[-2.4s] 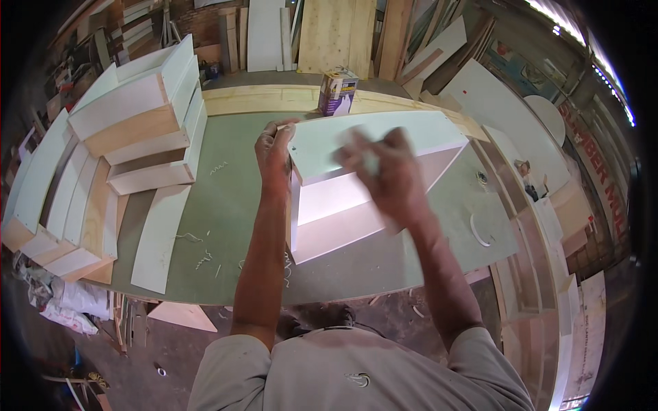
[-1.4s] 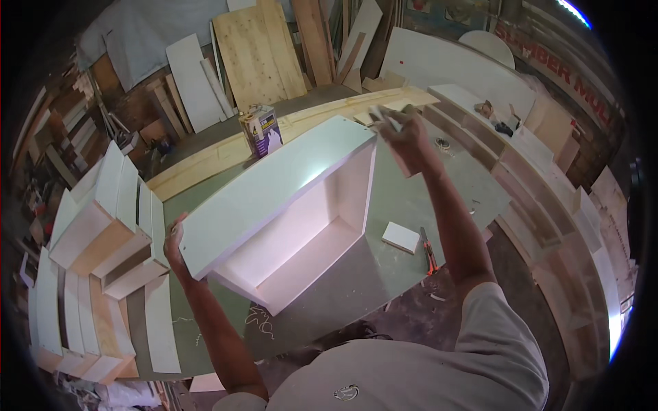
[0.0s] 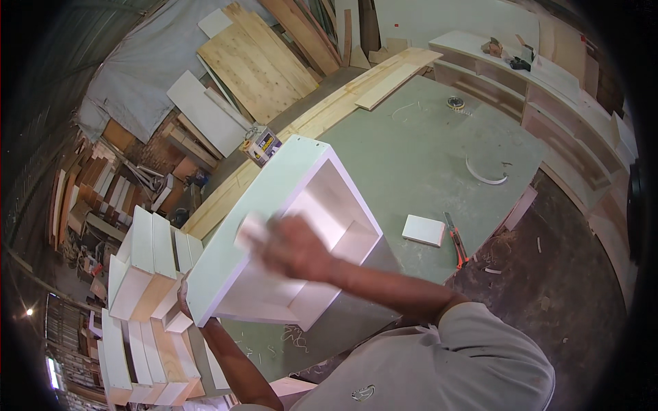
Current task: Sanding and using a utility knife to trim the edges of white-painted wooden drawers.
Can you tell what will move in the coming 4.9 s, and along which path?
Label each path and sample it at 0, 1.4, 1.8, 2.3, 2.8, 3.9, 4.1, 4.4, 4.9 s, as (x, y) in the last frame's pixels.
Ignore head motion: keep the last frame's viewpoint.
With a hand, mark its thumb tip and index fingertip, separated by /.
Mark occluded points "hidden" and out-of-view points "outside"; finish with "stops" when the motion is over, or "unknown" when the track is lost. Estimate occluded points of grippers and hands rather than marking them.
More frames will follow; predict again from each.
white wooden drawer: (288, 234) (277, 249) (289, 245) (289, 245) (299, 234) (289, 226) (291, 224) (287, 222) (285, 220)
long sanding block: (262, 238) (465, 185) (423, 241) (421, 259) (379, 266) (385, 243) (388, 248) (382, 242) (368, 270)
left hand: (184, 284)/(187, 271) (188, 291)/(181, 278) (311, 227)/(272, 199) (342, 174)/(323, 148) (242, 261)/(224, 246) (207, 243)/(207, 221) stops
right hand: (274, 236)/(261, 222) (453, 168)/(456, 159) (414, 227)/(420, 213) (410, 249)/(414, 233) (368, 267)/(366, 250) (374, 247)/(368, 233) (376, 248)/(369, 234) (374, 247)/(367, 232) (361, 270)/(354, 257)

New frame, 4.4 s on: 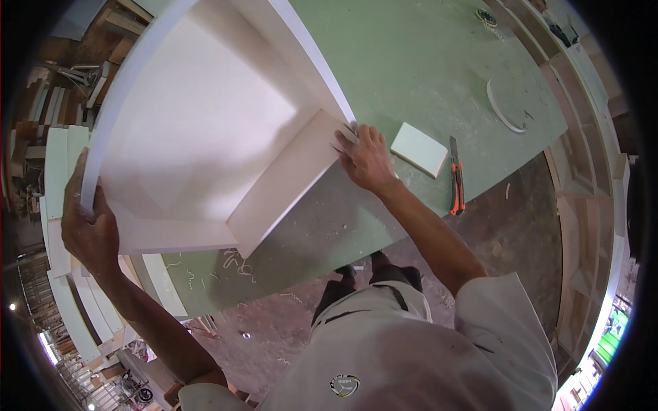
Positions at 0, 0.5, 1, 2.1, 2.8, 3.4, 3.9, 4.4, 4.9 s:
white wooden drawer: (218, 123) (215, 120) (215, 118) (209, 122) (213, 119) (207, 125) (210, 119) (205, 131) (187, 149)
long sanding block: (360, 152) (336, 188) (360, 156) (358, 138) (356, 139) (354, 134) (350, 138) (340, 163) (353, 149)
left hand: (94, 183)/(86, 151) (94, 182)/(86, 153) (92, 167)/(81, 154) (92, 154)/(81, 147) (93, 162)/(84, 144) (93, 155)/(84, 138) (94, 157)/(86, 134) (94, 162)/(85, 138) (98, 158)/(87, 131)
right hand: (349, 156)/(341, 133) (327, 187)/(319, 166) (343, 158)/(335, 135) (342, 146)/(335, 124) (334, 148)/(332, 128) (340, 139)/(335, 119) (330, 151)/(328, 130) (329, 159)/(323, 139) (341, 149)/(338, 127)

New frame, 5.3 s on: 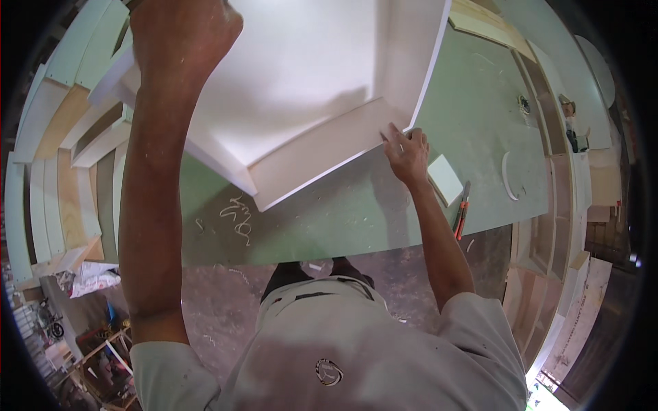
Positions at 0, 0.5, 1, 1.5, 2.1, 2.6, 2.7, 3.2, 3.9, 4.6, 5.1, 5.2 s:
white wooden drawer: (293, 74) (281, 81) (288, 88) (273, 90) (274, 90) (278, 88) (283, 82) (283, 75) (290, 81) (309, 71) (319, 60) (326, 60)
long sanding block: (403, 149) (402, 144) (386, 145) (314, 185) (324, 174) (386, 152) (378, 156) (369, 151) (392, 141) (351, 163) (404, 196) (406, 197)
right hand: (383, 145)/(386, 128) (384, 131)/(394, 117) (369, 139)/(380, 126) (294, 182)/(304, 160) (306, 166)/(312, 147) (368, 135)/(377, 119) (361, 144)/(367, 126) (367, 147)/(366, 129) (382, 136)/(382, 117) (342, 161)/(339, 143) (392, 175)/(400, 160) (404, 141)/(416, 127)

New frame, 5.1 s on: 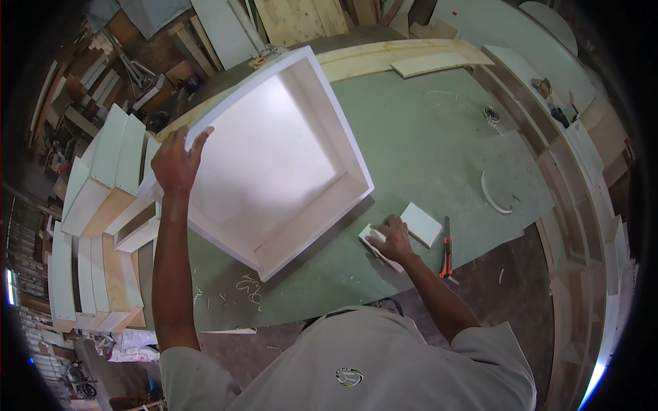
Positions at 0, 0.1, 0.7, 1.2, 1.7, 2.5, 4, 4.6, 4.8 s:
white wooden drawer: (267, 164) (269, 164) (268, 177) (270, 186) (271, 177) (282, 183) (272, 182) (292, 188) (404, 239)
left hand: (207, 129)/(185, 126) (206, 131)/(185, 128) (216, 152)/(191, 142) (171, 215)/(160, 214) (218, 235)/(211, 237) (254, 257)/(242, 254) (247, 258)/(236, 252) (240, 231)/(237, 234) (276, 237)/(272, 226)
right hand: (368, 233)/(373, 218) (367, 202)/(376, 186) (343, 108)/(349, 108) (360, 158)/(370, 157) (360, 155)/(369, 152) (372, 168)/(383, 168) (358, 172)/(383, 153) (386, 205)/(393, 198) (486, 324)/(502, 312)

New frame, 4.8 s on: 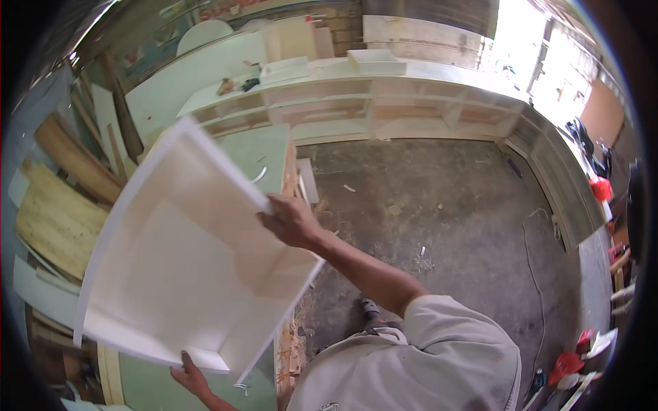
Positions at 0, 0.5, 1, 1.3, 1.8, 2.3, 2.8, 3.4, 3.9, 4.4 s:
white wooden drawer: (190, 262) (382, 206) (426, 164) (421, 124) (414, 86) (397, 58) (372, 50) stops
left hand: (181, 351)/(178, 351) (317, 229)/(307, 230) (371, 170)/(362, 172) (373, 131)/(367, 132) (380, 90)/(375, 91) (367, 65)/(362, 67) (346, 55)/(342, 56) (346, 61)/(342, 62) (342, 57)/(343, 67) (384, 145)/(382, 150)
right hand: (261, 217)/(260, 202) (443, 191)/(444, 189) (466, 164)/(468, 166) (462, 135)/(465, 138) (452, 103)/(454, 105) (424, 62)/(426, 64) (395, 50)/(398, 51) (391, 53)/(393, 54) (394, 51)/(395, 58) (443, 142)/(444, 144)

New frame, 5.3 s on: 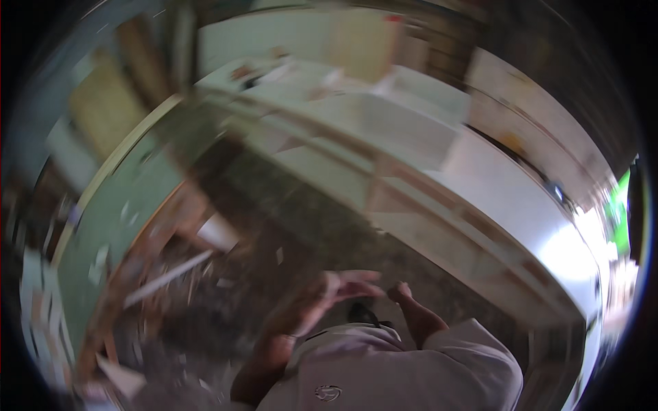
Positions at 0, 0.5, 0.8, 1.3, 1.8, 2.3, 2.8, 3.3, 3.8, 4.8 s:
right hand: (390, 289)/(393, 288) (318, 316)/(318, 314) (299, 315)/(303, 313) (229, 301)/(229, 301) (208, 314)/(207, 311) (114, 300)/(114, 288) (89, 291)/(89, 280) (85, 333)/(83, 331) (80, 337)/(77, 332) (71, 288)/(70, 278)

